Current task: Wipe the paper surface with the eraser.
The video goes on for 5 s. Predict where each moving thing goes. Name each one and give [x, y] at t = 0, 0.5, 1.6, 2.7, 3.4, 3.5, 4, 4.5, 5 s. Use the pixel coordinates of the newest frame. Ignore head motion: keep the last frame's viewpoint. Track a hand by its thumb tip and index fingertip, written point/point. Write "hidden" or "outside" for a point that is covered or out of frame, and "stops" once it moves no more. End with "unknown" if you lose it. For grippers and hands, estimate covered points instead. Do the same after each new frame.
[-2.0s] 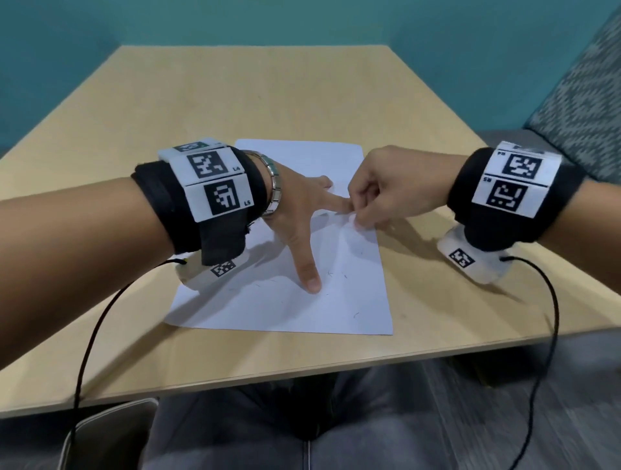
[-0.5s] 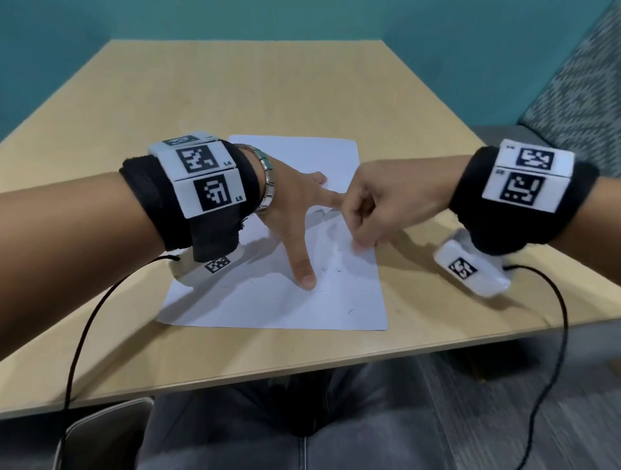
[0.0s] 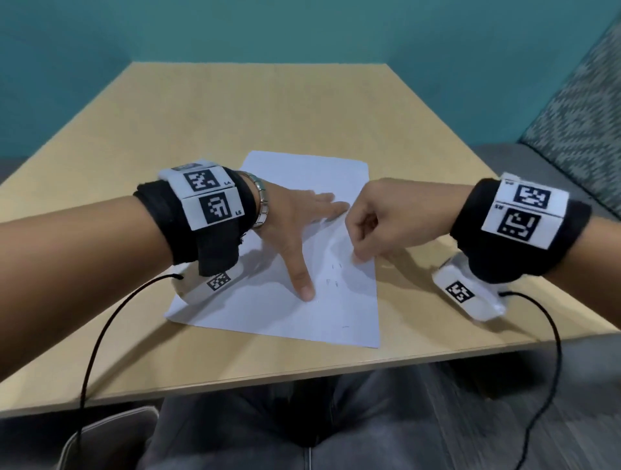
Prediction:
white sheet of paper: [293, 240] [277, 271] [274, 270] [274, 270] [274, 270] [274, 270] [274, 270] [295, 281] [318, 281]
small white eraser: hidden [349, 228] hidden hidden hidden hidden hidden [365, 230] [312, 213]
left hand: [310, 303]/[345, 212] [269, 309]/[302, 211] [314, 310]/[349, 236] [314, 308]/[357, 222] [313, 308]/[358, 223] [315, 310]/[358, 220] [316, 307]/[349, 217] [251, 265]/[287, 190] [249, 287]/[285, 197]
right hand: [352, 252]/[366, 252] [347, 231]/[361, 238] [337, 249]/[350, 249] [356, 240]/[369, 239] [359, 259]/[368, 259] [364, 247]/[374, 247] [350, 235]/[363, 235] [362, 238]/[372, 234] [306, 220]/[317, 219]

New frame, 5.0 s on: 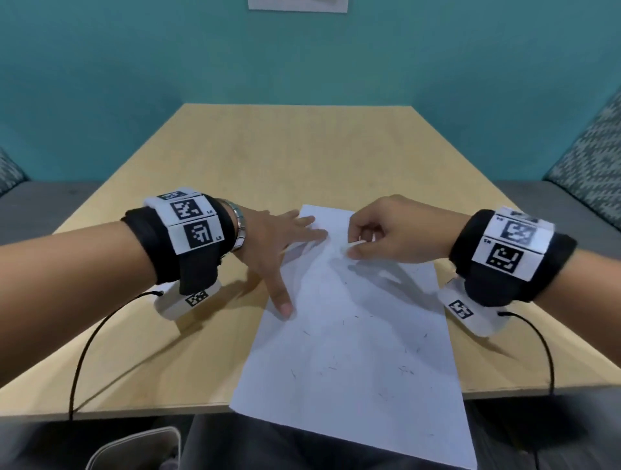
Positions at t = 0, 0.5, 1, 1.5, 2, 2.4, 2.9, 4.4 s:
small white eraser: [351, 246] [323, 265] hidden hidden hidden hidden hidden hidden
left hand: [292, 313]/[324, 229] [295, 322]/[334, 251] [296, 324]/[338, 253] [296, 326]/[338, 254] [296, 325]/[341, 251] [295, 323]/[341, 251] [294, 324]/[342, 243] [294, 324]/[343, 241]
right hand: [346, 252]/[355, 251] [327, 271]/[338, 272] [334, 262]/[344, 265] [329, 275]/[340, 276] [336, 285]/[347, 284] [334, 282]/[344, 280] [345, 265]/[355, 265] [345, 279]/[361, 276]

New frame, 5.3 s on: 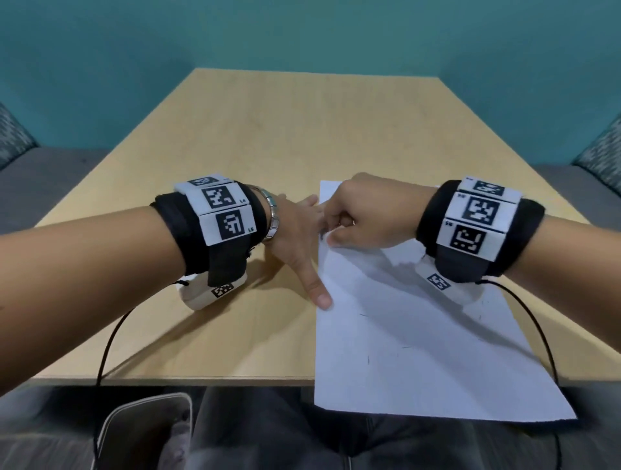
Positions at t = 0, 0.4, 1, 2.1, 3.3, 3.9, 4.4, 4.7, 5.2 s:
white sheet of paper: [408, 281] [406, 282] [406, 282] [406, 282] [416, 289] [421, 309] [417, 301] stops
small white eraser: [327, 235] hidden hidden hidden [405, 252] [365, 212] hidden hidden hidden
left hand: [328, 305]/[350, 231] [335, 307]/[360, 257] [333, 308]/[353, 238] [332, 307]/[353, 231] [335, 303]/[340, 212] [350, 285]/[351, 198] [354, 283]/[360, 213] [353, 281]/[364, 225] [357, 289]/[367, 227]
right hand: [327, 238]/[336, 241] [330, 268]/[345, 265] [337, 280]/[351, 277] [345, 277]/[359, 273] [407, 256]/[422, 260] [368, 214]/[383, 219] [350, 241]/[364, 241] [346, 243]/[361, 243] [351, 251]/[365, 249]

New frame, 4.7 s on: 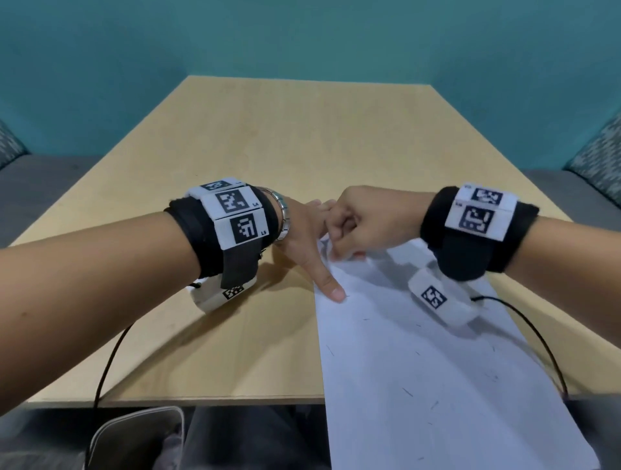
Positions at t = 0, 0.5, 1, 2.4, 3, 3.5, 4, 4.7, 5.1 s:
left hand: [344, 293]/[356, 234] [348, 301]/[359, 236] [343, 300]/[357, 219] [347, 303]/[365, 221] [346, 301]/[369, 220] [348, 297]/[372, 216] [345, 306]/[362, 226] [390, 301]/[389, 247] [388, 303]/[392, 225]
right hand: [337, 253]/[353, 254] [343, 261]/[357, 259] [356, 235]/[368, 235] [366, 236]/[381, 237] [372, 244]/[385, 242] [378, 250]/[392, 245] [397, 238]/[413, 236] [384, 268]/[403, 265] [397, 239]/[411, 239]

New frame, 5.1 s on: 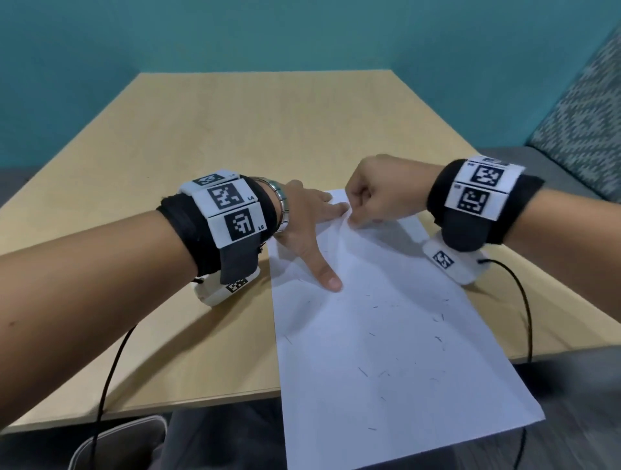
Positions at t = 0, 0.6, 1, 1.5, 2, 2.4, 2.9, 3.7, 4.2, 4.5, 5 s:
white sheet of paper: [362, 298] [362, 298] [362, 298] [362, 298] [362, 298] [362, 298] [362, 298] [311, 309] [284, 311] stops
small white eraser: hidden hidden hidden hidden hidden hidden hidden [397, 211] [364, 222] hidden hidden
left hand: [343, 289]/[348, 211] [343, 286]/[346, 203] [342, 286]/[350, 207] [345, 288]/[356, 207] [344, 289]/[357, 210] [346, 288]/[360, 207] [342, 288]/[360, 205] [331, 278]/[342, 201] [354, 288]/[347, 207] [350, 295]/[354, 222] [352, 297]/[358, 227]
right hand: [352, 225]/[365, 224] [362, 217]/[374, 218] [355, 251]/[368, 247] [370, 222]/[384, 221] [365, 248]/[382, 244] [374, 237]/[389, 233] [378, 248]/[396, 245] [392, 214]/[402, 219] [362, 227]/[372, 229] [353, 254]/[363, 251] [355, 249]/[364, 249]

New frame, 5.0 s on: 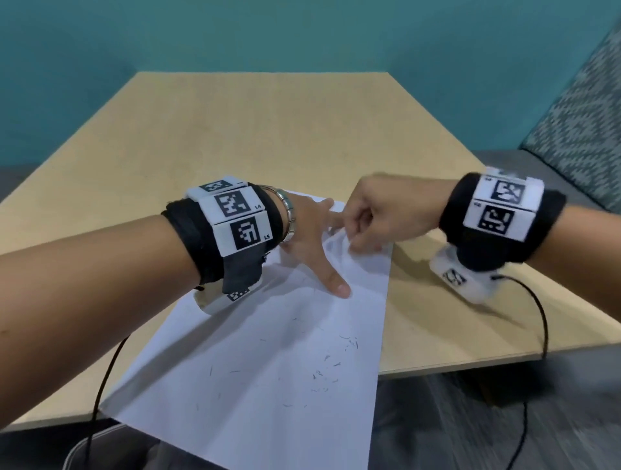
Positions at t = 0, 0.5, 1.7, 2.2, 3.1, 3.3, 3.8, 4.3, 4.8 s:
left hand: [351, 296]/[357, 228] [350, 296]/[355, 217] [352, 294]/[365, 224] [356, 294]/[370, 216] [361, 290]/[371, 219] [360, 295]/[375, 231] [359, 292]/[377, 216] [358, 293]/[377, 218] [357, 295]/[375, 221]
right hand: [354, 249]/[363, 249] [357, 232]/[366, 233] [368, 264]/[379, 263] [375, 245]/[386, 246] [379, 233]/[389, 233] [370, 254]/[381, 253] [381, 229]/[390, 231] [382, 237]/[393, 235] [377, 254]/[386, 250]

